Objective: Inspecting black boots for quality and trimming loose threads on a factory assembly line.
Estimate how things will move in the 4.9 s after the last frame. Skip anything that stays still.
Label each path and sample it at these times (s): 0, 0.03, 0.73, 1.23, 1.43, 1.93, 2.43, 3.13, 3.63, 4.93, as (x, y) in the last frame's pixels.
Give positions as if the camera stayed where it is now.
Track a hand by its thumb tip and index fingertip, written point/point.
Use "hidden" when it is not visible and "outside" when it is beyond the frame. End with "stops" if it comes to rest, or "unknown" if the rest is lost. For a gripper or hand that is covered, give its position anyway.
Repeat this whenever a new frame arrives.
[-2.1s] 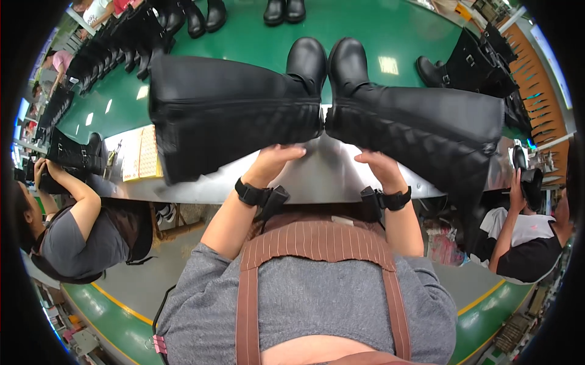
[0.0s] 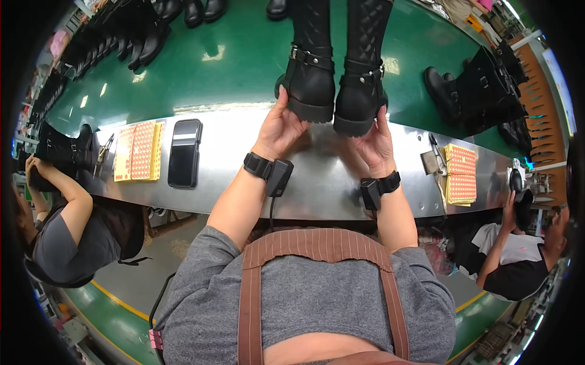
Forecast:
tall black quilted boot: (309, 57) (308, 56) (311, 51) (309, 42) (333, 56) (341, 129) outside outside stops
tall black quilted boot: (363, 66) (361, 65) (368, 59) (369, 46) (374, 79) (401, 121) outside outside stops
pair of black buckled boots: (473, 91) (473, 91) (473, 91) (473, 91) (473, 91) (473, 91) (473, 91) (473, 91) (467, 88) (193, 37)
left hand: (279, 87)/(304, 83) (277, 87)/(301, 83) (279, 84)/(296, 83) (276, 91)/(293, 84) (288, 90)/(323, 88) (343, 136)/(367, 130) (297, 111)/(316, 112) (306, 114)/(316, 115) (304, 108)/(314, 110) (313, 111)/(320, 113)
right hand: (384, 108)/(360, 95) (385, 108)/(362, 95) (386, 103)/(369, 93) (385, 110)/(363, 97) (355, 128)/(393, 88) (375, 181)/(372, 136) outside (342, 59)/(347, 44) (490, 82)/(495, 83) (182, 24)/(208, 8)

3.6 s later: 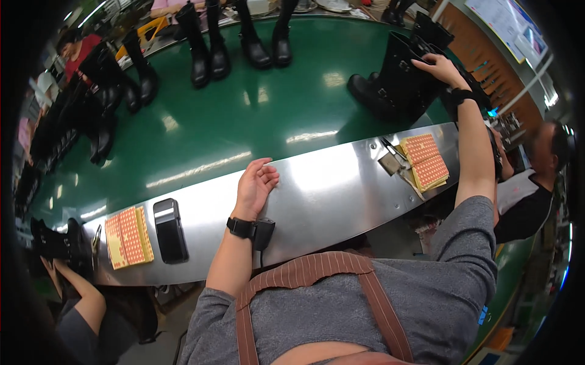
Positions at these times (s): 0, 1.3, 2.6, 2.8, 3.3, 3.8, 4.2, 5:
tall black quilted boot: (283, 32) (283, 32) (281, 50) (303, 126) (303, 140) (304, 140) (306, 136) (301, 141)
pair of black buckled boots: (398, 80) (145, 130) (137, 147) stops
metal thread snips: (390, 150) (390, 150) (390, 150) (390, 150) (390, 150) (411, 122) (304, 148) (306, 152)
left hand: (259, 162)/(268, 160) (267, 162)/(274, 162) (250, 161)/(264, 157) (233, 152)/(264, 141) (255, 155)/(280, 150) (263, 160)/(275, 151) (288, 167)/(280, 151) (289, 167)/(279, 150)
right hand: (415, 64)/(422, 62) (132, 119)/(150, 98) outside (333, 6)/(325, 6) (396, 140)/(400, 140) (411, 121)/(411, 117) (309, 154)/(320, 145) (311, 155)/(326, 152)

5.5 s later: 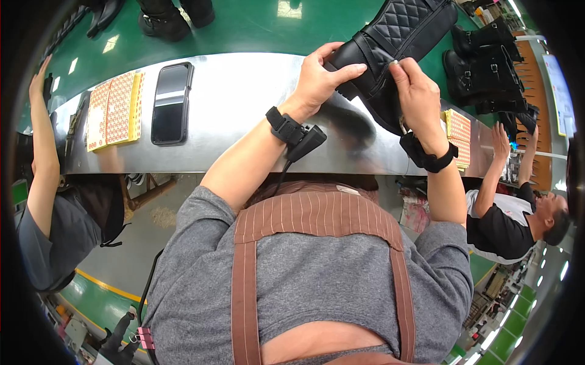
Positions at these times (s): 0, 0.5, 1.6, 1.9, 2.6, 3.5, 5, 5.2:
tall black quilted boot: (391, 50) (367, 23) outside outside outside stops
black buckled boot: (483, 80) (483, 80) (483, 80) (483, 80) (483, 80) (483, 76) (361, 46) (373, 24)
black buckled boot: (481, 60) (481, 60) (481, 60) (481, 60) (481, 60) (491, 90) (484, 136) (484, 136)
metal thread snips: (395, 64) (505, 86) hidden hidden (435, 116) (435, 116) hidden hidden
left hand: (363, 69)/(351, 48) (321, 32)/(333, 32) (293, 36)/(311, 34) (298, 47)/(313, 47) (298, 48)/(307, 47) (402, 106)/(398, 40) (353, 113)/(315, 47) (426, 124)/(468, 34)
right hand: (391, 67)/(403, 74) (503, 98)/(506, 96) (406, 17)/(389, 17) outside outside (514, 72)/(535, 66) (394, 134)/(401, 122) (395, 90)/(401, 63)

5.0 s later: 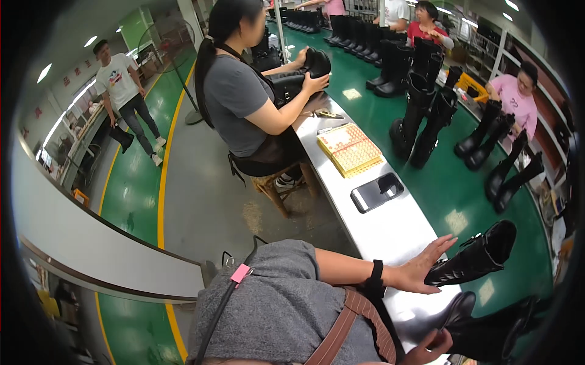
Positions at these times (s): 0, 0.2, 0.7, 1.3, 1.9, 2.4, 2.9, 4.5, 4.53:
black buckled boot: (471, 257) (485, 250) (490, 254) (470, 250) (432, 255) (457, 245) (454, 244) (428, 206) (428, 206)
left hand: (435, 289)/(455, 238) (469, 292)/(502, 240) (461, 298)/(461, 291) (422, 292)/(442, 289) (383, 295)/(407, 287) (435, 274)/(434, 210) (407, 281)/(417, 248) (433, 325)/(427, 322) (433, 326)/(426, 323)
right hand: (436, 330)/(446, 327) (464, 294)/(481, 284) (462, 265)/(472, 249) (466, 265)/(452, 280) (464, 260)/(449, 269) (433, 281)/(441, 279) (418, 278)/(412, 288) (432, 333)/(439, 329) (431, 333)/(439, 329)

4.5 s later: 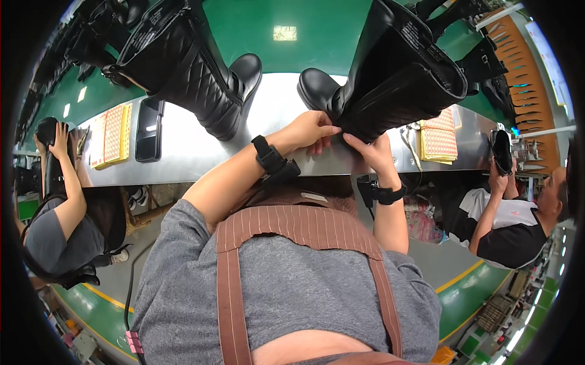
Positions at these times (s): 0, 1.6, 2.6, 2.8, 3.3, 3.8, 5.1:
black buckled boot: (190, 73) (227, 57) (235, 66) (243, 63) (203, 44) (221, 27) (215, 32)
black buckled boot: (388, 82) (330, 55) stops
metal thread snips: hidden (402, 111) (406, 109) (408, 105) (537, 83) outside (173, 39)
left hand: (339, 129)/(330, 134) (253, 125)/(229, 103) (268, 140)/(243, 110) (265, 143)/(222, 101) (249, 75)/(179, 31) (251, 62)/(237, 46) (251, 75)/(204, 66)
right hand: (347, 136)/(350, 125) (307, 122)/(316, 102) (405, 111)/(408, 100) (409, 114)/(414, 103) (524, 82)/(520, 66) (306, 21)/outside (282, 55)/(332, 55)

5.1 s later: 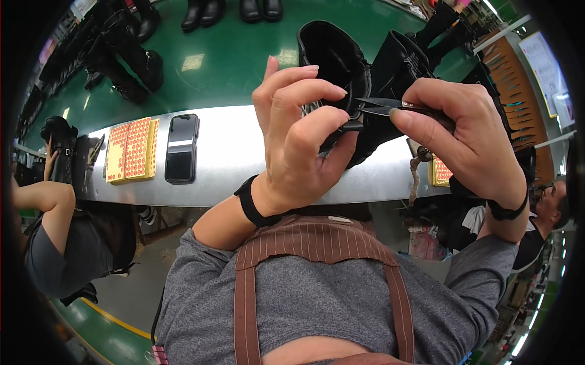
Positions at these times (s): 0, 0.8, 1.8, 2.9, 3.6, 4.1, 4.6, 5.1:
black buckled boot: (334, 78) (324, 84) (292, 73) (283, 70) hidden hidden (285, 73) (284, 72)
black buckled boot: (391, 87) (391, 87) (373, 94) (373, 92) stops
metal thread snips: (395, 108) hidden (419, 139) hidden hidden hidden hidden hidden
left hand: (347, 119)/(341, 112) (339, 125)/(349, 110) (309, 139)/(274, 99) (306, 141)/(278, 104) unknown
right hand: (402, 120)/(420, 120) (473, 106)/(482, 107) (334, 141)/(341, 112) (336, 146)/(343, 107) stops

